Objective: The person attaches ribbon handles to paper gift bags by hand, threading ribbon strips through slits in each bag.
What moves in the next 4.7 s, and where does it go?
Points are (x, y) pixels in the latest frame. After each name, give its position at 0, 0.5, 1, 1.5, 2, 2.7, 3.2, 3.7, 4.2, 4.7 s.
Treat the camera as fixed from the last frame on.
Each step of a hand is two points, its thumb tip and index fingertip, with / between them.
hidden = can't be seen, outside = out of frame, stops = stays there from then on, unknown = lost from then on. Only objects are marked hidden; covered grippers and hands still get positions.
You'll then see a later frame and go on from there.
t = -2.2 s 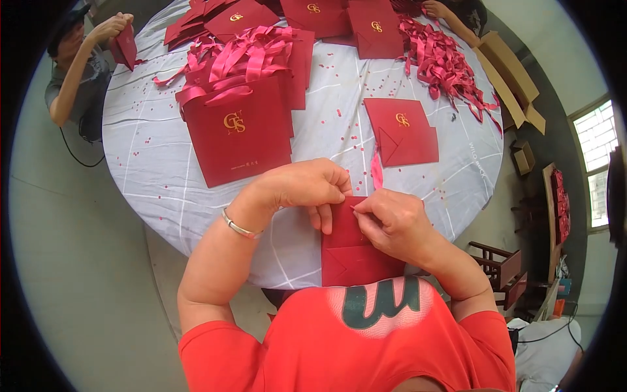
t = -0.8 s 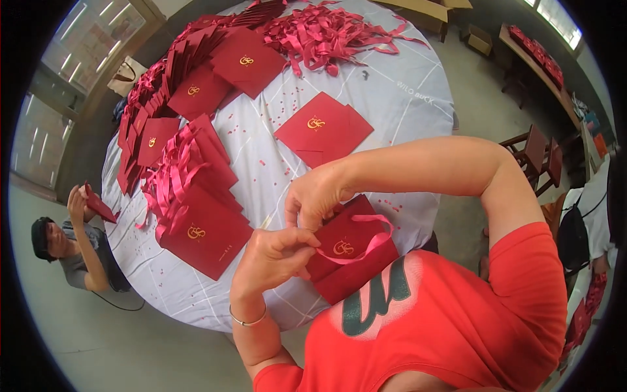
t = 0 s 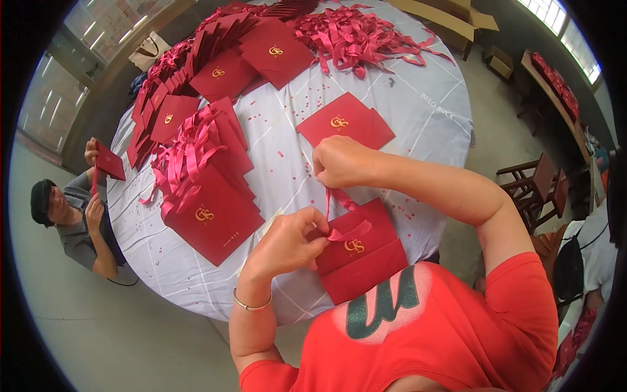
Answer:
red paper gift bag with gold logo: (359, 252) (361, 250) (361, 252) (362, 252) (359, 251) (336, 212) (336, 197) (347, 221) (345, 229) (346, 240)
pink satin ribbon: (345, 232) (348, 229) (338, 197) (340, 196) (339, 196) (305, 189) (263, 192) (297, 171) (291, 171) (291, 178)
left hand: (323, 242)/(322, 234) (328, 240)/(330, 222) (325, 244)/(334, 225) (330, 239)/(336, 222) (324, 233)/(322, 216) (295, 208)/(288, 203) (266, 194)/(273, 190) (307, 203)/(301, 198) (316, 210)/(311, 203) (319, 214)/(310, 202)
right hand: (325, 174)/(323, 172) (329, 177)/(320, 173) (314, 169)/(320, 165) (324, 138)/(325, 136) (371, 180)/(371, 169) (376, 218)/(361, 184) (356, 239)/(336, 217) (356, 294)/(333, 266) (335, 72)/(330, 73) (323, 88)/(323, 85)

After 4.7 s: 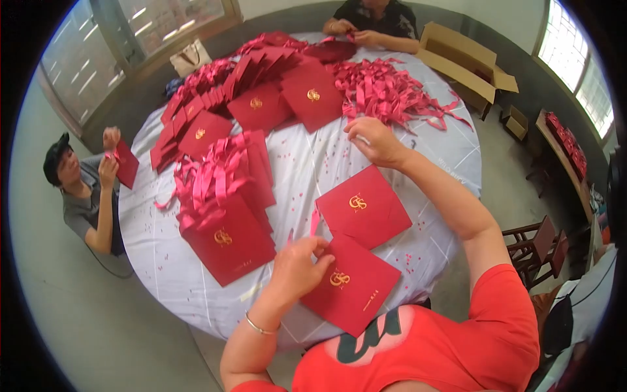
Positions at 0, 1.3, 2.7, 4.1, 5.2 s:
red paper gift bag with gold logo: (351, 285) (339, 293) (345, 301) stops
pink satin ribbon: (315, 222) (318, 237) stops
pink satin ribbon: (361, 137) (359, 218) (362, 217) (360, 215) (370, 218)
left hand: (330, 258)/(324, 245) (325, 251)/(328, 247) (337, 266)/(343, 263) (334, 266)/(339, 259) (334, 269)/(341, 265)
right hand: (354, 140)/(354, 138) (358, 278)/(348, 270) (358, 266)/(357, 261) (346, 268)/(347, 260) (346, 272)/(353, 270)

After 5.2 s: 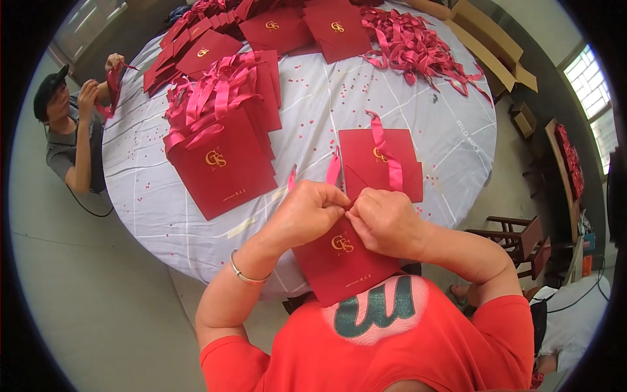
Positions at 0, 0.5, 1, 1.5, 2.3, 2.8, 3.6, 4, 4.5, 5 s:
pink satin ribbon: (388, 159) (387, 155) (385, 160) (366, 206) (385, 165) (383, 158) stops
left hand: (338, 210)/(346, 207) (338, 206)/(342, 206) (335, 207)/(340, 205) (338, 211)/(337, 208) (331, 208)/(334, 207) (331, 210)/(332, 211) (339, 207)/(342, 205) (337, 202)/(337, 207) (337, 202)/(335, 207) (329, 208)/(331, 209)
right hand: (353, 215)/(362, 213) (350, 216)/(360, 213) (349, 212)/(358, 208) (367, 197)/(362, 186) (356, 228)/(357, 219) (351, 217)/(356, 209) (353, 198)/(354, 202) (351, 204)/(353, 196) (352, 205)/(357, 199) (363, 204)/(366, 200)

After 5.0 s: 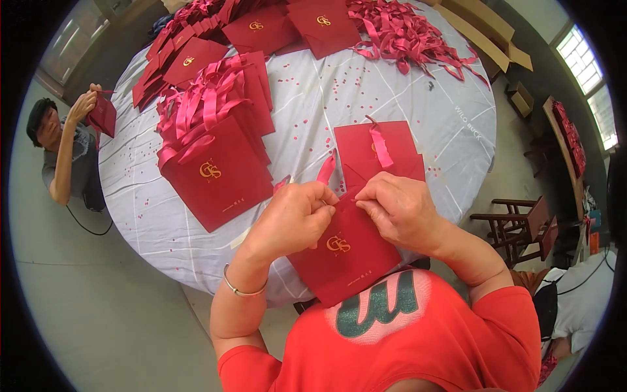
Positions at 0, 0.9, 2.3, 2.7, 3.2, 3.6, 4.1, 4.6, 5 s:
red paper gift bag with gold logo: (344, 252) (348, 254) (352, 256) (359, 261) (356, 258) (357, 256) (361, 252) (357, 251) (356, 249)
pink satin ribbon: (381, 151) (382, 155) (383, 216) (388, 224) (377, 217) (372, 205) (367, 206) (367, 203) (371, 200)
left hand: (329, 211)/(332, 211) (336, 211)/(341, 211) (342, 214)/(340, 211) (351, 224)/(339, 224) (343, 220)/(334, 208) (344, 221)/(336, 208) (351, 227)/(353, 219) (352, 225)/(352, 215) (349, 225)/(349, 212)
right hand: (364, 204)/(367, 200) (360, 225)/(357, 221) (356, 199)/(352, 196) (350, 220)/(346, 218) (330, 181)/(326, 174) (337, 142)/(331, 138) (332, 159)/(345, 158) (323, 142)/(335, 143) (382, 158)/(401, 155)

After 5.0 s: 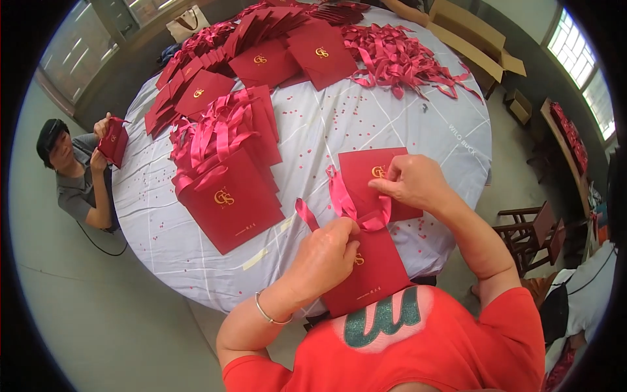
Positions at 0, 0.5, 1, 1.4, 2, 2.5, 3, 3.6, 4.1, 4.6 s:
pink satin ribbon: (307, 216) (307, 216) (307, 216) (307, 216) (310, 211) (314, 205) stops
pink satin ribbon: (374, 220) (377, 215) (377, 212) (396, 187) (376, 214) (344, 203) stops
left hand: (354, 243)/(353, 232) (353, 236)/(351, 224) (346, 234)/(343, 225) (346, 232)/(343, 221) (300, 229)/(308, 228) (312, 241)/(316, 232) (327, 242)/(332, 239) (335, 233)/(338, 236) stops
right hand: (382, 180)/(400, 176) (376, 175)/(384, 180) (378, 190)/(388, 193) (408, 161)/(404, 158) (401, 176)/(387, 172) (352, 234)/(347, 226) (360, 231)/(354, 225) (362, 230)/(359, 222) (355, 239)/(350, 236) (356, 241)/(353, 239)

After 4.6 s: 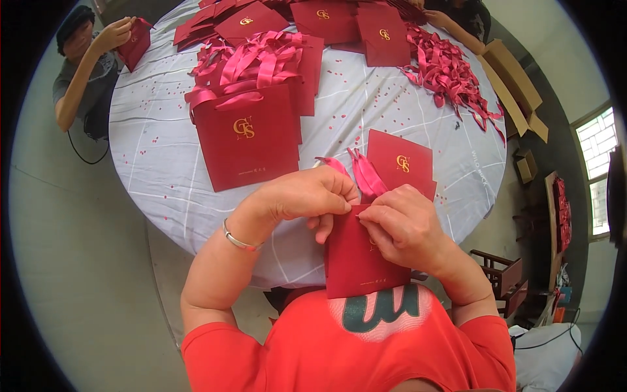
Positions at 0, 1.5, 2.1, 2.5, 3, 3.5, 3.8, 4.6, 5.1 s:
red paper gift bag with gold logo: (366, 251) (376, 253) (376, 254) (376, 252) (384, 250) (385, 253) (384, 252) (377, 249) (372, 253)
pink satin ribbon: (336, 167) (336, 167) (336, 167) (336, 167) (336, 167) (353, 179) (345, 179) (379, 192) (372, 192)
pink satin ribbon: (371, 182) (379, 216) (373, 208) (383, 209) (388, 210) (385, 230) (387, 229) (376, 214) (373, 222)
left hand: (350, 208)/(351, 216) (340, 222)/(337, 212) (349, 226)/(350, 211) (353, 218)/(362, 210) (349, 215)/(363, 210) (356, 227)/(358, 219) (356, 225)/(359, 218) (349, 210)/(347, 207) (347, 195)/(315, 205)
right hand: (369, 222)/(370, 219) (358, 222)/(338, 213) (344, 176)/(337, 160) (399, 204)/(388, 196) (413, 212)/(420, 207) (366, 208)/(369, 213) (349, 190)/(355, 198) (389, 162)/(393, 168) (399, 224)/(405, 212)

